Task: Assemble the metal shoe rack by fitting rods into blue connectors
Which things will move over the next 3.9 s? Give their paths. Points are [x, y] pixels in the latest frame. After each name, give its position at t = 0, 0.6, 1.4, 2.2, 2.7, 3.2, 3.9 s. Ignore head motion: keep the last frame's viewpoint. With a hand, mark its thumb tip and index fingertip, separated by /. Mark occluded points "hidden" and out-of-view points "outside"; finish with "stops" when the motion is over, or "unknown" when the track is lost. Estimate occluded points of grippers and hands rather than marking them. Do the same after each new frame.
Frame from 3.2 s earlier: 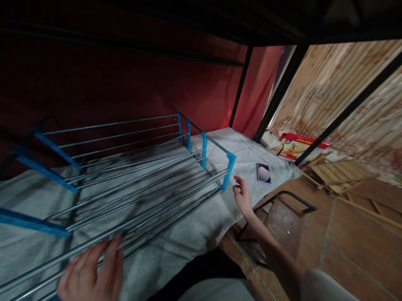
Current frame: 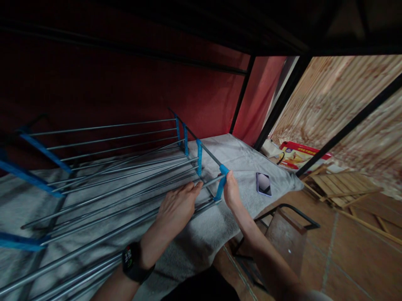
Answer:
metal rod: hidden [126, 257] [134, 241] [135, 239] [134, 242] [133, 247] [135, 242]
left hand: [190, 196]/[202, 184] [206, 218]/[210, 205] [219, 195]/[218, 192] [218, 191]/[218, 185] [218, 194]/[217, 184] [192, 220]/[193, 212] [198, 211]/[202, 205]
right hand: [230, 171]/[219, 176] [230, 179]/[219, 178] [218, 194]/[216, 191] [218, 197]/[215, 191] [218, 200]/[214, 192] [219, 209]/[214, 200] [217, 203]/[215, 197]

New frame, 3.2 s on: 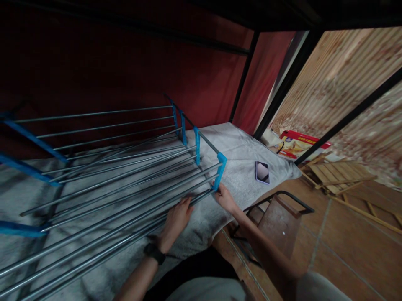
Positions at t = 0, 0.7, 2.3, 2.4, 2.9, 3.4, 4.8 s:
metal shoe rack with blue connectors: [126, 174] [126, 172] [142, 184] [142, 184] [143, 184] [145, 186] [132, 184]
metal rod: [135, 231] [136, 226] [148, 236] [148, 236] [146, 235] [154, 233] [155, 228]
left hand: [191, 206]/[192, 198] [197, 198]/[201, 192] [146, 270]/[157, 253] outside/[102, 289] outside outside outside
right hand: [217, 196]/[213, 188] [216, 190]/[213, 184] [221, 197]/[222, 188] [221, 205]/[221, 197] [150, 241]/[140, 238] [157, 237]/[150, 236] [193, 225]/[183, 219]

